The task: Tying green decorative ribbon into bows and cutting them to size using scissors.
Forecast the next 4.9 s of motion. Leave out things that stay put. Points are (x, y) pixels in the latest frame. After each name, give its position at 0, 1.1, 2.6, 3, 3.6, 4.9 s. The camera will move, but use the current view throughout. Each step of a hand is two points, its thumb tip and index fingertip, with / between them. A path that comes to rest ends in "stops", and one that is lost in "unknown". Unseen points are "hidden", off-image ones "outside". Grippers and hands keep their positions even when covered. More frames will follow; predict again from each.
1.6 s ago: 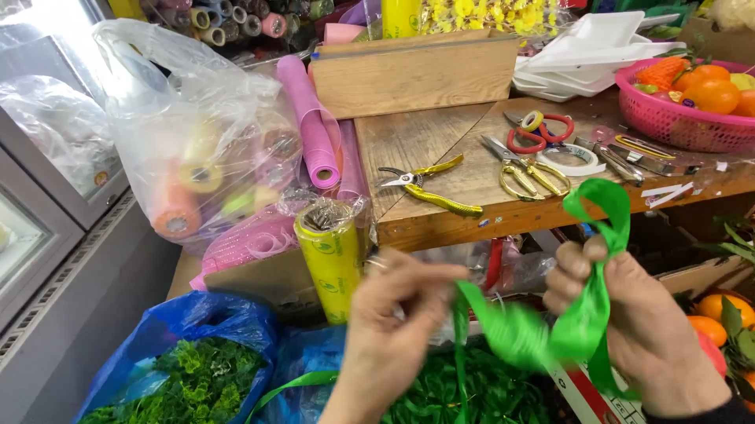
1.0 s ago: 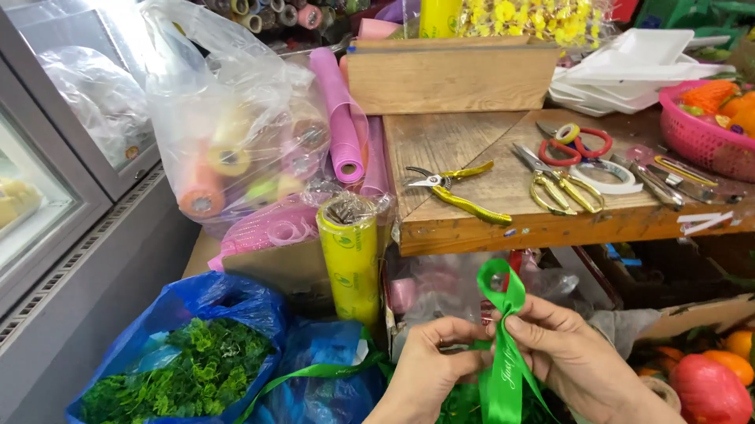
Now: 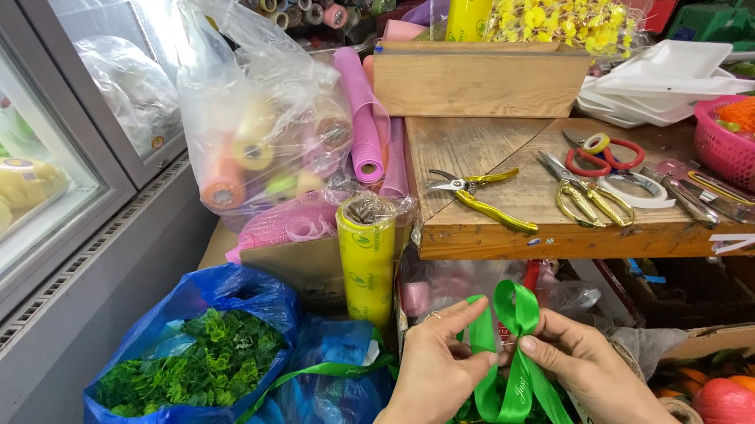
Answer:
green satin ribbon bow: (512, 347) (512, 342) (616, 325) (570, 346) (547, 345) (534, 356)
right hand: (520, 342)/(503, 331) (522, 341)/(508, 329) (617, 375)/(591, 348) (641, 340)/(627, 327) (533, 350)/(530, 360) (533, 357)/(513, 346)

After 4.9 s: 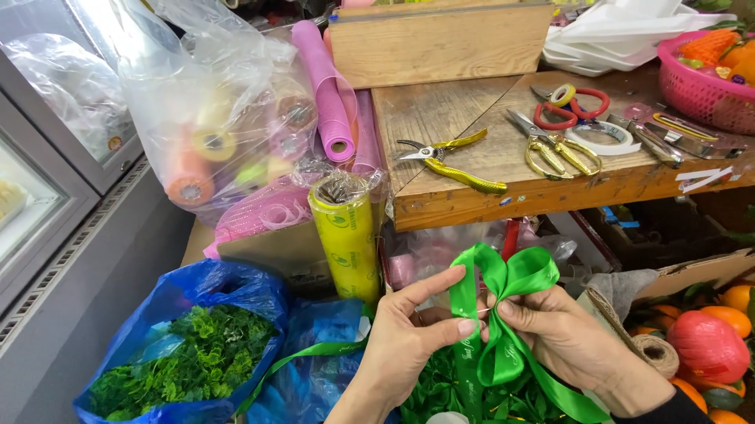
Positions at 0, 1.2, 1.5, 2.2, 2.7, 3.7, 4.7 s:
green satin ribbon bow: (498, 306) (538, 277) (644, 234) (589, 272) (595, 276) (553, 294) (508, 309)
left hand: (474, 327)/(464, 271) (488, 343)/(459, 257) (507, 383)/(519, 364) (486, 314)/(497, 313) (496, 338)/(491, 370) (489, 338)/(490, 324) (474, 325)/(477, 283)
right hand: (500, 308)/(482, 300) (516, 272)/(519, 257) (634, 220)/(635, 207) (565, 270)/(557, 259) (575, 274)/(563, 271) (536, 298)/(521, 287) (501, 313)/(495, 306)

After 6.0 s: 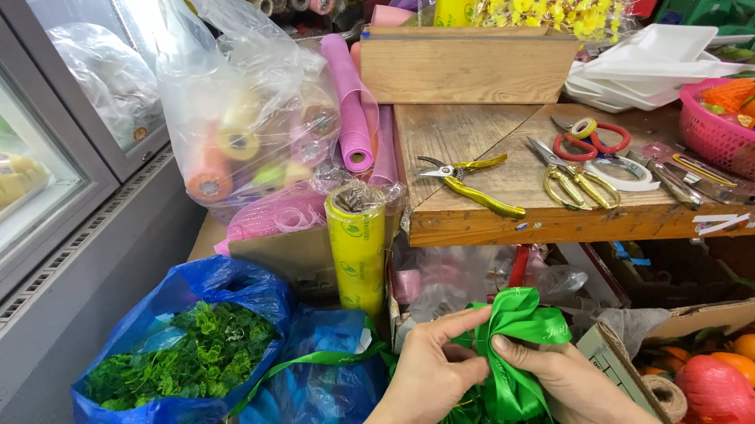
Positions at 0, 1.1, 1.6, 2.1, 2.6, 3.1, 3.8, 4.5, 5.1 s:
green satin ribbon bow: (514, 344) hidden hidden hidden (594, 316) (544, 301) (518, 321) stops
left hand: (487, 363)/(493, 310) (427, 279)/(433, 261) (437, 288)/(445, 272) (472, 293)/(535, 345) (445, 350)/(435, 339) (431, 320)/(433, 274) (475, 336)/(475, 305) (484, 348)/(481, 308) (480, 344)/(475, 301)

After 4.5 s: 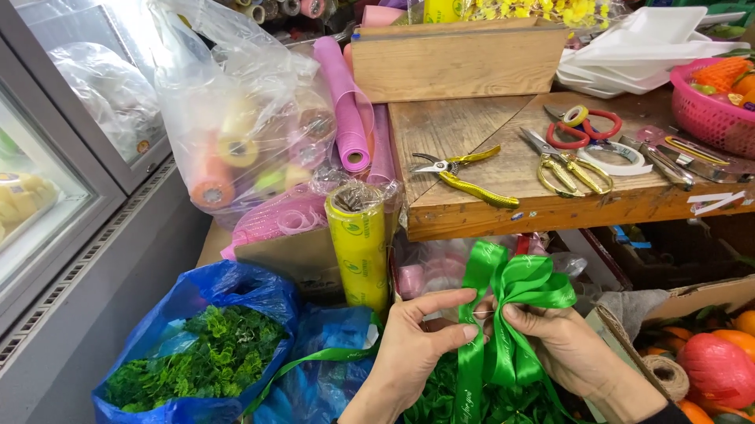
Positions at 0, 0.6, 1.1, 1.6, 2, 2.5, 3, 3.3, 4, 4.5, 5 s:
green satin ribbon bow: (510, 306) (508, 304) (501, 307) (495, 308) (501, 304) (499, 316) (596, 268) (637, 266) (521, 313) (514, 316) (507, 323)
left hand: (479, 331)/(476, 294) (475, 327)/(470, 287) (476, 329)/(474, 293) (476, 329)/(471, 293) (474, 327)/(471, 290) (473, 340)/(480, 298) (496, 375)/(486, 317) (458, 296)/(477, 284) (467, 321)/(462, 292) (473, 330)/(478, 302) (473, 336)/(482, 304)
right hand: (505, 307)/(485, 296) (504, 303)/(488, 293) (496, 311)/(482, 297) (486, 313)/(476, 307) (497, 306)/(492, 293) (476, 321)/(470, 307) (582, 250)/(583, 239) (628, 249)/(617, 242) (511, 309)/(506, 293) (505, 311)/(499, 298) (491, 320)/(489, 316)

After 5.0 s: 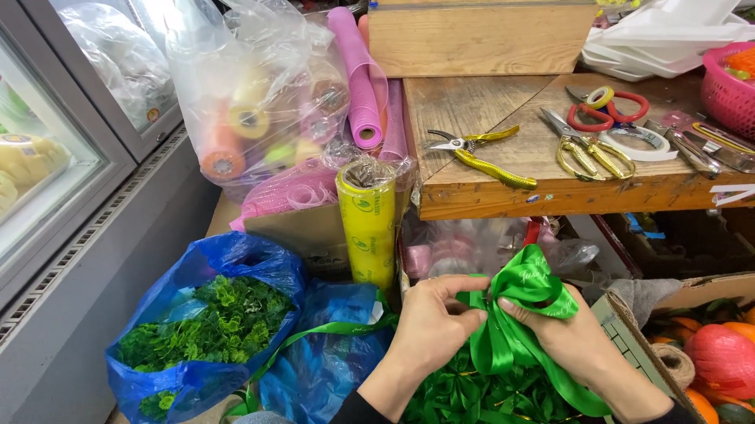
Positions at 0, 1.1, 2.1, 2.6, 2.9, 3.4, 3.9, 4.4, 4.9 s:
left hand: (482, 314)/(492, 283) (481, 322)/(498, 277) (476, 292)/(478, 286) (474, 292)/(477, 285) (480, 294)/(481, 284) (500, 303)/(485, 292) (486, 299)/(483, 298) (485, 296)/(482, 298) (480, 295)/(476, 296)
right hand: (501, 300)/(497, 296) (486, 308)/(480, 284) (499, 292)/(496, 278) (504, 295)/(495, 281) (511, 299)/(502, 277) (498, 295)/(494, 282) (495, 306)/(494, 289) (493, 304)/(496, 296) (492, 299)/(495, 292)

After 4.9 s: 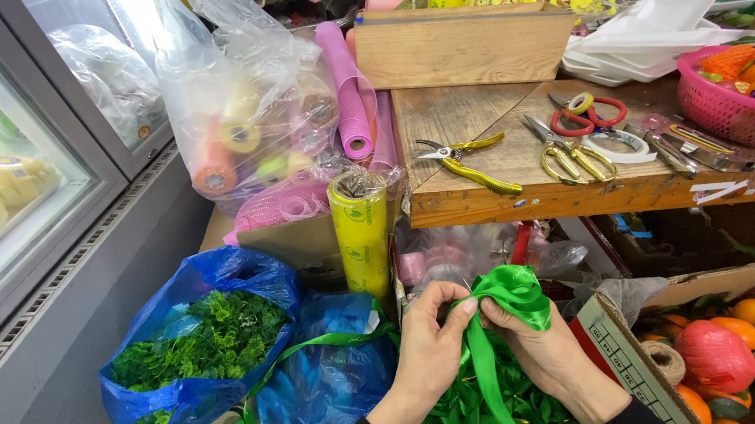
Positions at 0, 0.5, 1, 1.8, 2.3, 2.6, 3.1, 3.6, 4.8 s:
green satin ribbon bow: (501, 304) (498, 304) (343, 256) (366, 268) (357, 258) (345, 257) (341, 263) (336, 265) (421, 308)
yellow-handled pruning shears: (464, 159) (464, 159) (464, 159) (464, 159) (464, 159) (463, 159) (495, 239) (477, 243) (470, 159)
left hand: (472, 300)/(468, 301) (470, 302)/(475, 303) (342, 259)/(341, 257) (363, 261)/(365, 263) (363, 257)/(367, 261) (349, 259)/(348, 264) (344, 260)/(344, 262) (338, 262)/(338, 264) (406, 297)/(405, 295)
right hand: (484, 304)/(487, 296) (480, 305)/(475, 284) (506, 284)/(505, 284) (479, 271)/(480, 282) (415, 245)/(414, 233) (454, 183)/(465, 128) (535, 252)/(500, 221) (491, 269)/(483, 237) (416, 364)/(417, 369)

